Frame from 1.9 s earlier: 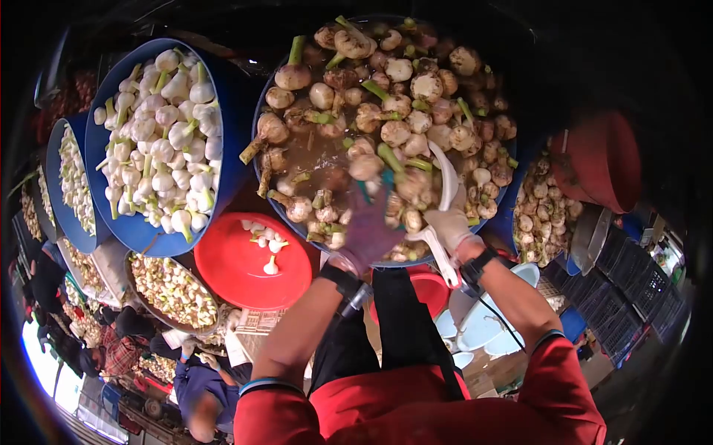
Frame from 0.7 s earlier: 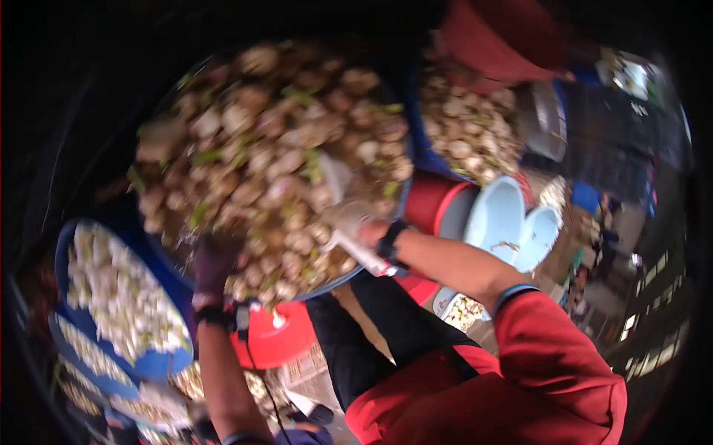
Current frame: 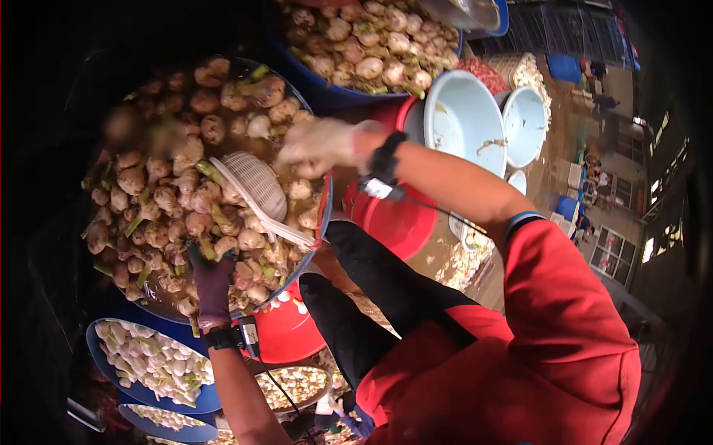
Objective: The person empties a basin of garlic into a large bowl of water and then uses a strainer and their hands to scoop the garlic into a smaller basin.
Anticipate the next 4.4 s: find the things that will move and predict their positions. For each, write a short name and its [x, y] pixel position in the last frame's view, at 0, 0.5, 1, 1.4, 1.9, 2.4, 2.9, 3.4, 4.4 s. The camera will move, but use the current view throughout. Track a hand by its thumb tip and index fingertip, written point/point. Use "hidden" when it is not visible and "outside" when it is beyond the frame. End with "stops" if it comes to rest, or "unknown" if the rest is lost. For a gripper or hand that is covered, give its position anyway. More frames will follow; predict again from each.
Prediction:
white plastic strainer: [254, 189] [254, 189] [254, 189] [254, 189] [254, 189] [252, 183] [249, 181] [265, 206] [480, 237]
light blue plastic basin: [466, 128] [463, 140] [449, 156] [409, 234] [431, 237] stops
scoop of garlic bulbs: hidden hidden hidden hidden hidden hidden [238, 211] [254, 208] [420, 221]
left hand: [228, 256]/[193, 242] [230, 254]/[195, 238] [228, 253]/[199, 239] [223, 251]/[202, 243] [229, 249]/[198, 242] [228, 254]/[186, 241] [226, 248]/[188, 217] [244, 263]/[201, 204] [332, 284]/[297, 266]
right hand: [311, 170]/[298, 151] [461, 195]/[445, 206] [457, 231]/[463, 222] [435, 295]/[434, 292] [452, 244]/[458, 229] [254, 222]/[272, 174] [255, 203]/[258, 148] [300, 221]/[302, 153] [479, 263]/[497, 235]

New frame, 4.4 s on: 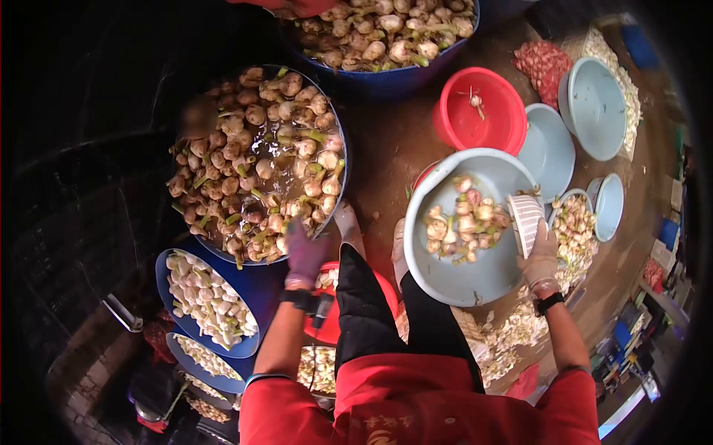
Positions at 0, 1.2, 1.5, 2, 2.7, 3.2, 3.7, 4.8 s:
white plastic strainer: [526, 222] [265, 151] [276, 154] [291, 158] [287, 167] [503, 240] [538, 220] [276, 162]
scoop of garlic bulbs: hidden hidden hidden [261, 165] [261, 164] [488, 233] hidden hidden
left hand: [329, 237]/[300, 215] [188, 172]/[186, 170] [210, 157]/[201, 151] [265, 188]/[250, 172] [259, 197]/[236, 164] [465, 272]/[451, 221] [297, 240]/[272, 233] [207, 213]/[208, 209]
right hand: [521, 255]/[544, 220] [249, 174]/[270, 128] [260, 172]/[278, 131] [280, 175]/[297, 136] [292, 193]/[310, 134] [497, 274]/[530, 231] [529, 257]/[559, 220] [266, 191]/[280, 145]

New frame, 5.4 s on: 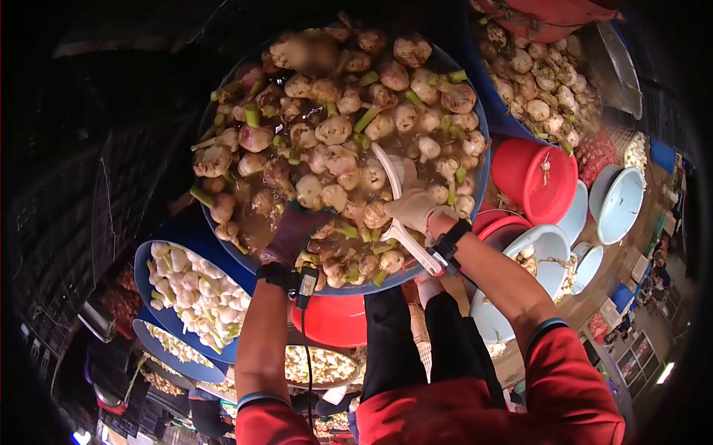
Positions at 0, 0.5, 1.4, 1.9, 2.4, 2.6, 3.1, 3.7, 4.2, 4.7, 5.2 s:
white plastic strainer: [392, 182] [410, 215] [559, 316] [575, 306] [428, 233] [392, 197] [392, 176] [375, 180] [380, 186] [435, 233] [556, 316]
scoop of garlic bulbs: [345, 189] [384, 214] [556, 318] hidden hidden hidden hidden hidden hidden hidden hidden
scoop of garlic bulbs: hidden hidden hidden hidden hidden hidden hidden [325, 194] [343, 199] [416, 248] [555, 319]
left hand: [328, 215]/[306, 190] [372, 233]/[343, 172] [544, 337]/[562, 302] [358, 293]/[332, 278] [328, 265]/[309, 256] [326, 252]/[302, 247] [238, 212]/[209, 202] [295, 211]/[263, 185] [338, 227]/[314, 182] [402, 294]/[386, 239] [533, 342]/[553, 313]
right hand: [389, 206]/[404, 205] [422, 241]/[446, 183] [545, 336]/[568, 320] [562, 328]/[590, 312] [430, 282]/[466, 214] [386, 245]/[421, 182] [387, 206]/[414, 152] [372, 202]/[390, 163] [377, 217]/[390, 219] [460, 280]/[484, 207] [549, 335]/[572, 312]

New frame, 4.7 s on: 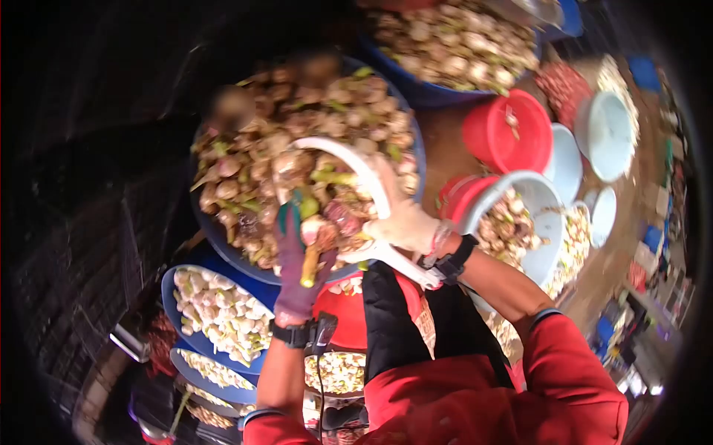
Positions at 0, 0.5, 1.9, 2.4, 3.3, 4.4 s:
white plastic strainer: [340, 195] [548, 260] [322, 182] [334, 175] [320, 181] [569, 265]
scoop of garlic bulbs: [325, 209] [545, 263] hidden hidden hidden hidden
scoop of garlic bulbs: hidden hidden hidden hidden [303, 192] [552, 268]
left hand: [332, 252]/[296, 206] [523, 292]/[532, 254] [290, 244]/[268, 253] [223, 207]/[205, 195] [305, 218]/[273, 187] [529, 293]/[535, 253]
right hand: [371, 227]/[386, 164] [546, 284]/[568, 252] [335, 216]/[341, 159] [334, 198]/[349, 177] [331, 203]/[347, 159] [558, 292]/[585, 273]

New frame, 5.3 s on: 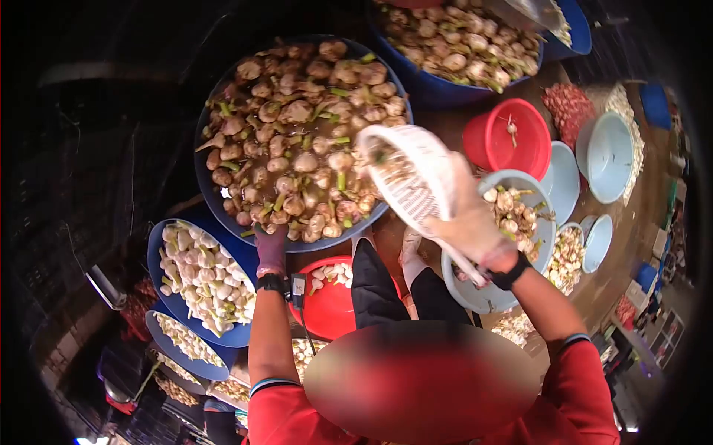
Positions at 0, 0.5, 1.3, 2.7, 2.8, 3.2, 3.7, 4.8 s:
white plastic strainer: [408, 176] [324, 146] [329, 158] [371, 167] [402, 182] [549, 265] [566, 284] [344, 99]
scoop of garlic bulbs: hidden hidden hidden [349, 172] [385, 187] [534, 266] hidden hidden
left hand: [286, 226]/[260, 220] [267, 206]/[268, 207] [227, 162]/[218, 155] [335, 210]/[323, 155] [372, 231]/[366, 169] [511, 295]/[522, 251] [469, 287]/[468, 255] [225, 139]/[214, 134]
right hand: [433, 220]/[454, 153] [323, 167]/[343, 126] [323, 185]/[329, 176] [376, 209]/[403, 166] [407, 227]/[439, 179] [536, 294]/[564, 272] [554, 308]/[580, 292] [338, 129]/[374, 87]

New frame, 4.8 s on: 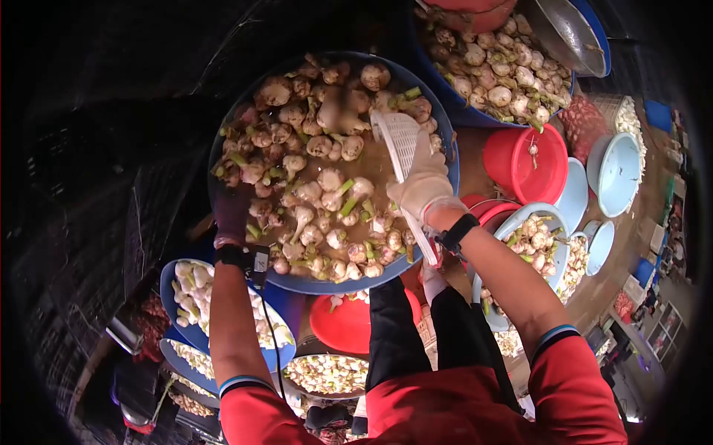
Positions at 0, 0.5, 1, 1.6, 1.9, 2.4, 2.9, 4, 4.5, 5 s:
white plastic strainer: [399, 147] [370, 150] [373, 161] [397, 204] [471, 252] [577, 306] [582, 306] [595, 294] [582, 256] [574, 239]
light blue plastic basin: [526, 258] [526, 258] [526, 258] [526, 258] [526, 258] [526, 258] [526, 258] [522, 268] [509, 261] [505, 258]
scoop of garlic bulbs: hidden hidden [341, 176] [373, 223] [444, 264] [559, 312] hidden hidden hidden hidden
left hand: [249, 182]/[231, 172] [269, 176]/[265, 162] [324, 187]/[301, 162] [354, 252]/[322, 212] [426, 304]/[398, 251] [543, 328]/[548, 286] [516, 330]/[512, 303] [484, 320]/[479, 305] [473, 288]/[468, 275] [476, 285]/[466, 270]
right hand: [393, 183]/[431, 133] [369, 174]/[390, 132] [373, 183]/[395, 151] [401, 229]/[426, 185] [465, 281]/[495, 237] [562, 326]/[588, 308] [573, 327]/[597, 313] [594, 318]/[589, 305] [579, 278]/[575, 269] [568, 259]/[561, 256]

